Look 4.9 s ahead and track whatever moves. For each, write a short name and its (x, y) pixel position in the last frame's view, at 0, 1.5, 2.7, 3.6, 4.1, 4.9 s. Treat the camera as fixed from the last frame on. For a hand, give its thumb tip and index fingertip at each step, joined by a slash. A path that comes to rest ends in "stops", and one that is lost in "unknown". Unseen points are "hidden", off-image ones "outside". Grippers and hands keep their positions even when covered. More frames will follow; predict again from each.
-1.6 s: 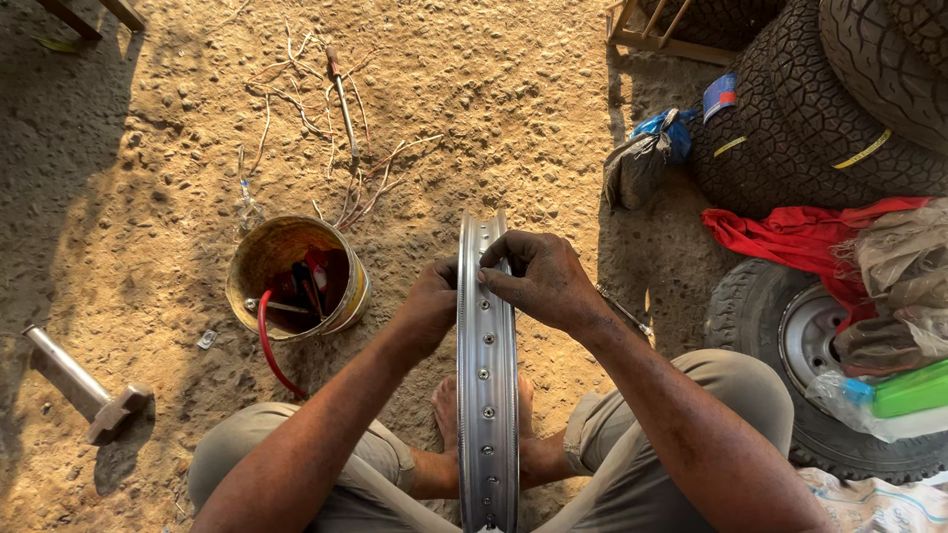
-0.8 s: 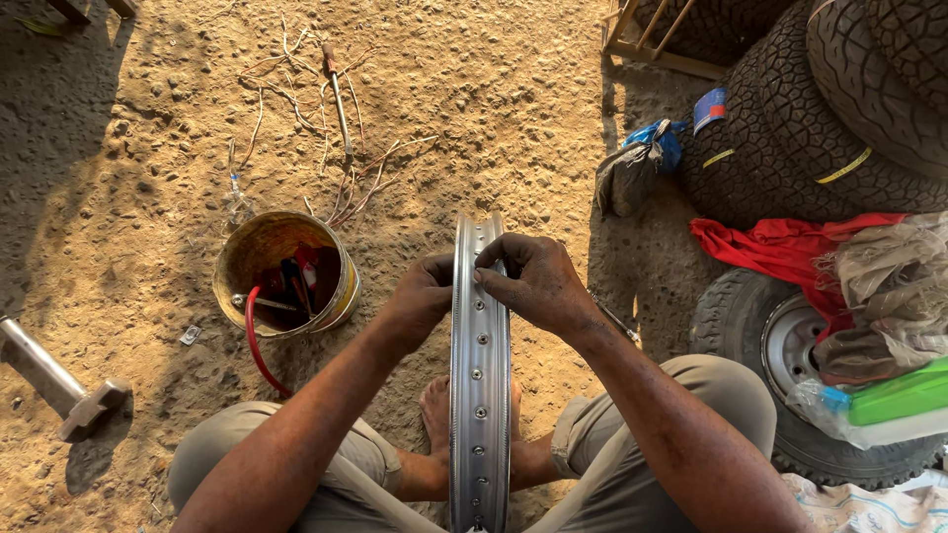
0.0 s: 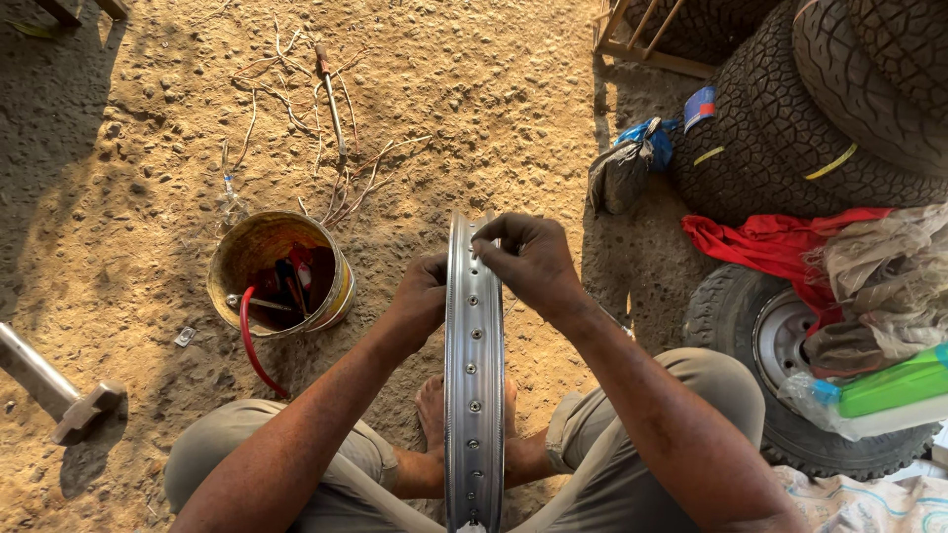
left hand: (477, 281)/(484, 276) (476, 263)/(470, 280) (461, 270)/(456, 282) (456, 257)/(452, 266) (454, 260)/(453, 269) (464, 270)/(453, 284)
right hand: (475, 246)/(477, 244) (502, 501)/(494, 466) (505, 398)/(557, 384) (501, 387)/(548, 386) (502, 388)/(539, 389) (502, 369)/(534, 377)

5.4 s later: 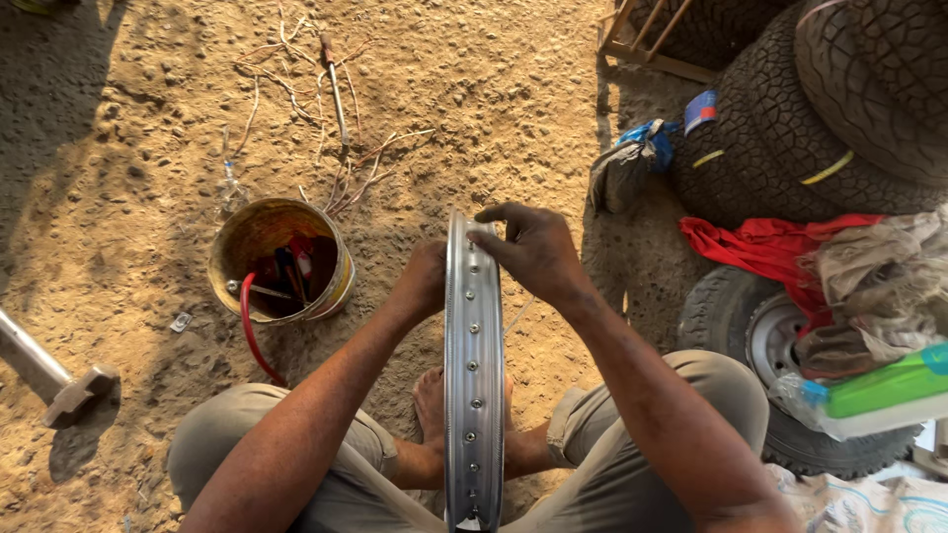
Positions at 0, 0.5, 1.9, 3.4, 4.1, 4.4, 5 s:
silver spoked wheel rim: (474, 367) (473, 367) (478, 361) (473, 355) (469, 353) (476, 352) (479, 342)
left hand: (476, 259)/(473, 264) (444, 231)/(427, 234) (475, 281)/(471, 287) (474, 286)/(469, 291) (474, 280)/(465, 286) (474, 271)/(465, 278) (478, 255)/(428, 188)
right hand: (479, 234)/(484, 228) (504, 208)/(495, 214) (529, 273)/(555, 317) (521, 264)/(529, 302) (504, 248)/(505, 244) (470, 266)/(482, 253) (598, 192)/(587, 216)

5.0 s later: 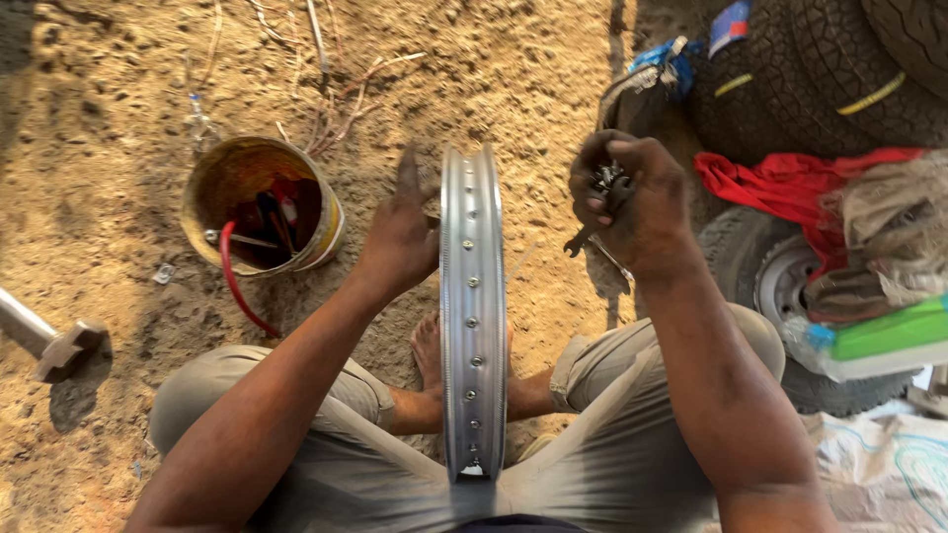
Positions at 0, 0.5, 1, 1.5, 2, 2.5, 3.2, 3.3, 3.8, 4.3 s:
silver spoked wheel rim: (472, 311) (484, 295) (463, 293) (479, 290) (492, 283) (494, 278) (490, 276) (487, 282) (467, 352) (468, 362)
small metal spanner: (600, 258) (600, 258) (600, 258) (600, 258) (600, 258) (601, 216) (621, 260) stops
handful of small metal spoke nipples: (609, 181) hidden hidden hidden hidden hidden (588, 241) stops
left hand: (470, 214)/(411, 136) (477, 236)/(483, 242) (466, 202)/(470, 215) (480, 206)/(486, 213) (484, 199)/(491, 212) (482, 207)/(487, 217) (484, 200)/(488, 207) (476, 195)/(480, 204) (460, 220)/(465, 222) (462, 238)/(464, 238)
right hand: (611, 139)/(597, 169) (529, 304)/(520, 319) (462, 462)/(462, 433) (665, 193)/(660, 230) (583, 227)/(587, 234) (607, 230)/(598, 224) (663, 143)/(659, 150) (694, 150)/(691, 159) (615, 199)/(628, 225) (506, 208)/(502, 205)

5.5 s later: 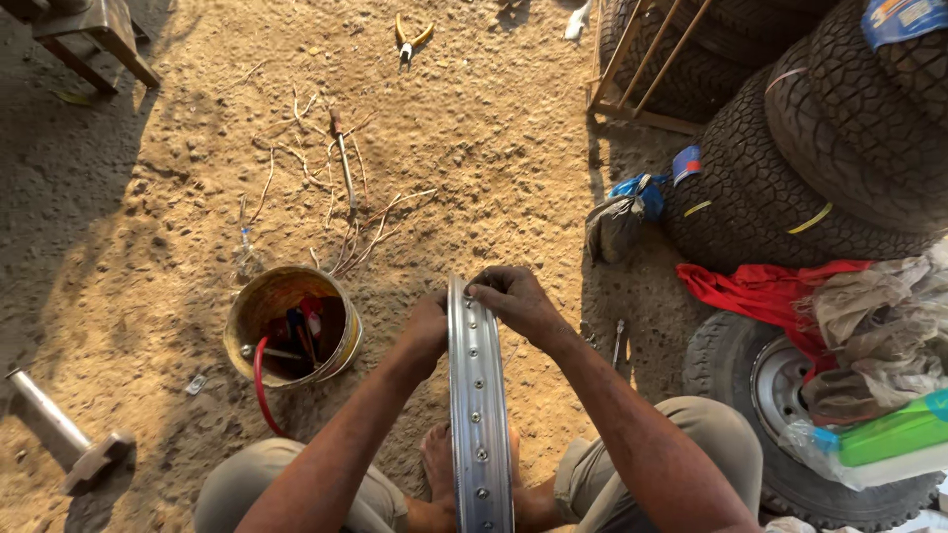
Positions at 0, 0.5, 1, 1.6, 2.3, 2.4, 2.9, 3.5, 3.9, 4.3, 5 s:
silver spoked wheel rim: (480, 403) (474, 408) (478, 411) (477, 410) (481, 380) (479, 378) (477, 398) (479, 398) (475, 391) (470, 388) (475, 411)
left hand: (471, 311)/(470, 308) (470, 318)/(476, 314) (471, 314)/(475, 311) (447, 300)/(429, 275) (484, 310)/(483, 306) (479, 307)/(478, 301) (478, 328)/(486, 320) (477, 325)/(481, 327) (479, 319)/(489, 315) (477, 307)/(483, 302) (471, 319)/(476, 319)
right hand: (470, 290)/(469, 296) (470, 286)/(470, 296) (467, 293)/(469, 296) (504, 257)/(505, 258) (584, 252)/(593, 259) (574, 262)/(587, 271) (539, 292)/(554, 286) (534, 301)/(549, 294) (530, 299)/(544, 290) (527, 296)/(540, 284) (467, 309)/(477, 299)

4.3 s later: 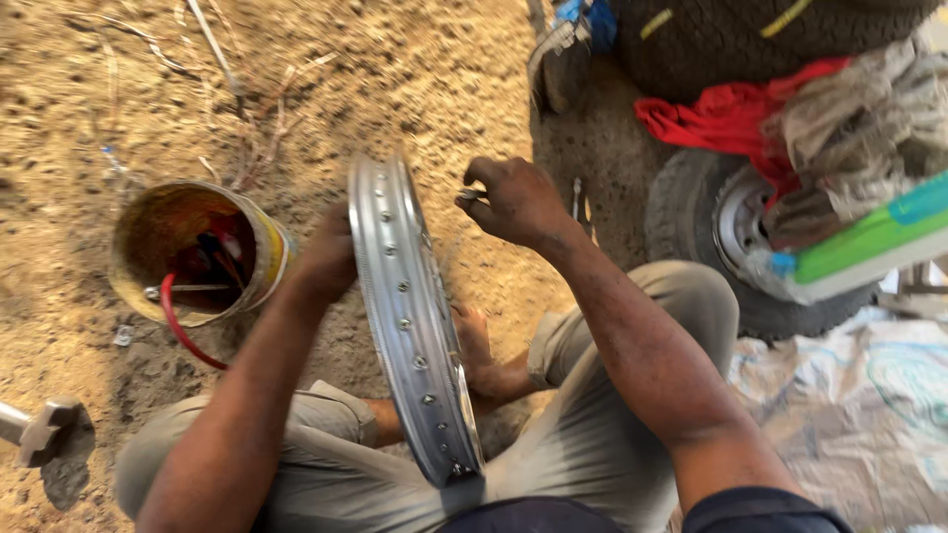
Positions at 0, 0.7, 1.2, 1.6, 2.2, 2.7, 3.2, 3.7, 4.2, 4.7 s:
silver spoked wheel rim: (412, 320) (416, 347) (425, 340) (428, 340) (422, 336) (428, 353) (423, 335) (428, 316) (431, 325) (426, 330)
left hand: (399, 227)/(407, 220) (396, 243)/(402, 241) (388, 246)/(382, 240) (397, 266)/(396, 262) (391, 226)/(394, 246) (397, 225)/(402, 235) (394, 230)/(400, 238) (398, 228)/(404, 246) (401, 220)/(404, 232) (399, 235)/(399, 248)
right hand: (458, 201)/(473, 182) (375, 237)/(387, 221) (428, 183)/(442, 176) (553, 222)/(559, 217) (471, 479)/(445, 442) (470, 478)/(437, 449) (469, 389)/(473, 379) (474, 355)/(480, 354) (471, 345)/(478, 346) (467, 345)/(478, 346)

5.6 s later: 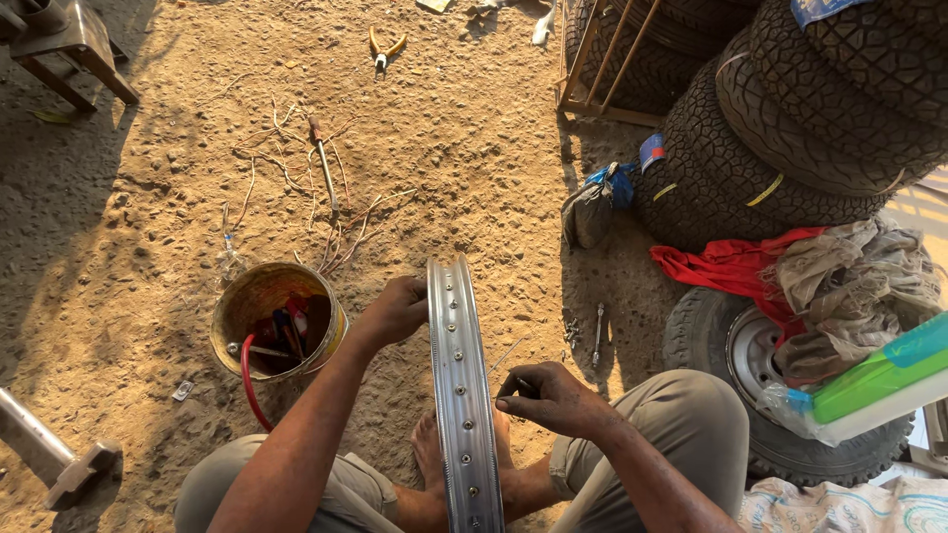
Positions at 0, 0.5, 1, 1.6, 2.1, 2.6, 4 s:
silver spoked wheel rim: (462, 392) (462, 396) (461, 397) (461, 396) (465, 397) (471, 391) (465, 371)
left hand: (448, 303)/(449, 315) (436, 288)/(438, 300) (444, 298)/(442, 305) (445, 297)/(444, 310) (420, 301)/(412, 320) (457, 322)/(461, 328) (463, 315)/(467, 316)
right hand: (497, 403)/(502, 405) (494, 403)/(500, 404) (496, 404)/(502, 406) (442, 298)/(449, 269) (469, 249)/(477, 257) (547, 318)/(563, 316) (467, 314)/(466, 273)

